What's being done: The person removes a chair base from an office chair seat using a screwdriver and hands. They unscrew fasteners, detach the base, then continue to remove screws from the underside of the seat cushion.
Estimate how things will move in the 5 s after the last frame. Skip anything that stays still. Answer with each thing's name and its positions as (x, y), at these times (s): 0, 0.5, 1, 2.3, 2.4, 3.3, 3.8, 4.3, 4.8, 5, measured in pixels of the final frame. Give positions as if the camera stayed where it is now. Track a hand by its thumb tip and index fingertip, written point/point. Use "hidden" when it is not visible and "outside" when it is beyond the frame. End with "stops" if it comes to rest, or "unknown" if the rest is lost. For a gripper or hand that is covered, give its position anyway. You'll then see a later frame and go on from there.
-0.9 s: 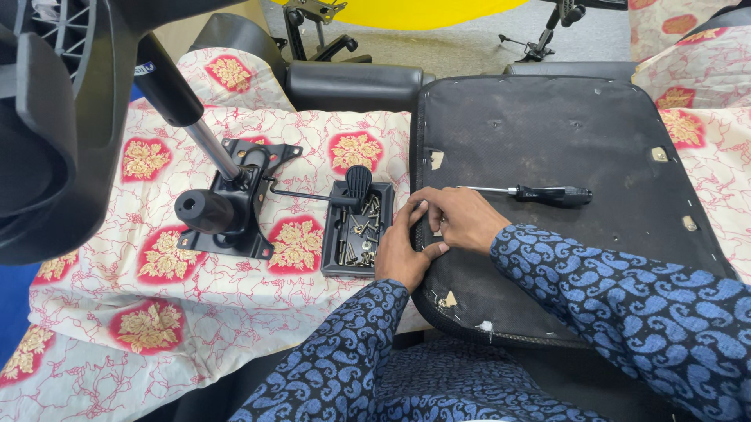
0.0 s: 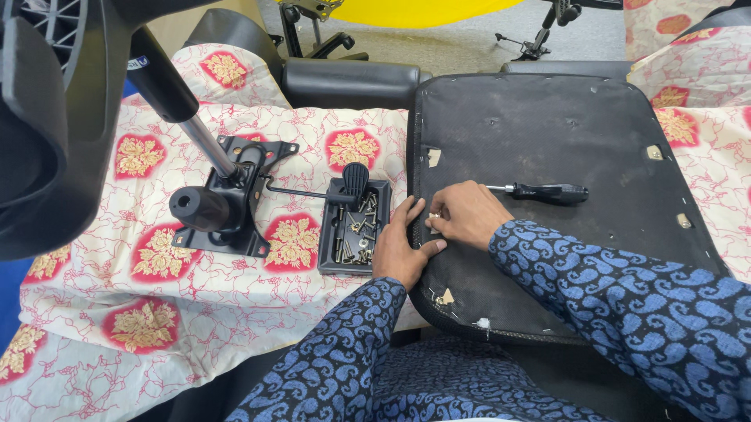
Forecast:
black-handled screwdriver: (530, 191) (530, 191) (530, 191) (530, 191) (530, 191) (528, 200) (523, 229) (499, 286) (491, 308) (488, 306)
small metal screw: (439, 300) (439, 300) (439, 300) (439, 300) (439, 300) (439, 300) (439, 300) (441, 301) (451, 339) (453, 338)
left hand: (445, 247)/(410, 194) (445, 247)/(409, 195) (445, 248)/(409, 196) (371, 234)/(337, 212) (366, 238)/(333, 217) (445, 273)/(436, 241) (449, 292)/(441, 254) (446, 294)/(447, 274) stops
right hand: (434, 221)/(437, 214) (442, 223)/(438, 220) (445, 218)/(437, 215) (395, 214)/(385, 205) (386, 217)/(377, 209) (541, 220)/(542, 193) (538, 221)/(564, 184) (504, 262)/(522, 219) (484, 278)/(497, 232) (482, 280)/(493, 231)

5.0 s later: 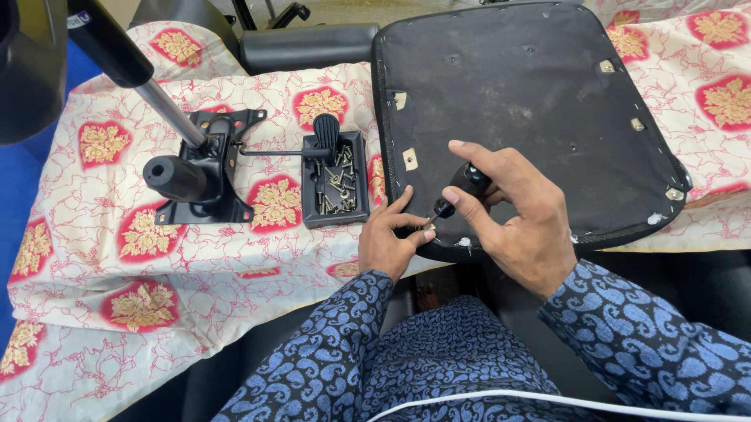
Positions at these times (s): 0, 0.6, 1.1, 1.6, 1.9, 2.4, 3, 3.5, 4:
black-handled screwdriver: (452, 198) (428, 188) (431, 178) (432, 179) (432, 189) (437, 188) (429, 163) (433, 162) (437, 172)
small metal screw: (422, 230) (409, 212) (404, 206) (408, 203) (410, 213) (415, 217) (403, 186) (418, 190) (427, 207)
left hand: (432, 236)/(428, 221) (431, 245)/(424, 229) (430, 254)/(424, 240) (430, 251)/(424, 239) (432, 250)/(426, 236) (434, 249)/(428, 234) (434, 251)/(426, 237) (437, 248)/(429, 233) (439, 246)/(427, 235)
right hand: (453, 196)/(456, 145) (441, 206)/(440, 174) (447, 183)/(446, 158) (450, 187)/(447, 159) (469, 185)/(452, 162) (475, 185)/(462, 160) (465, 153)/(443, 146) (466, 160)/(446, 141) (462, 148)/(442, 141)

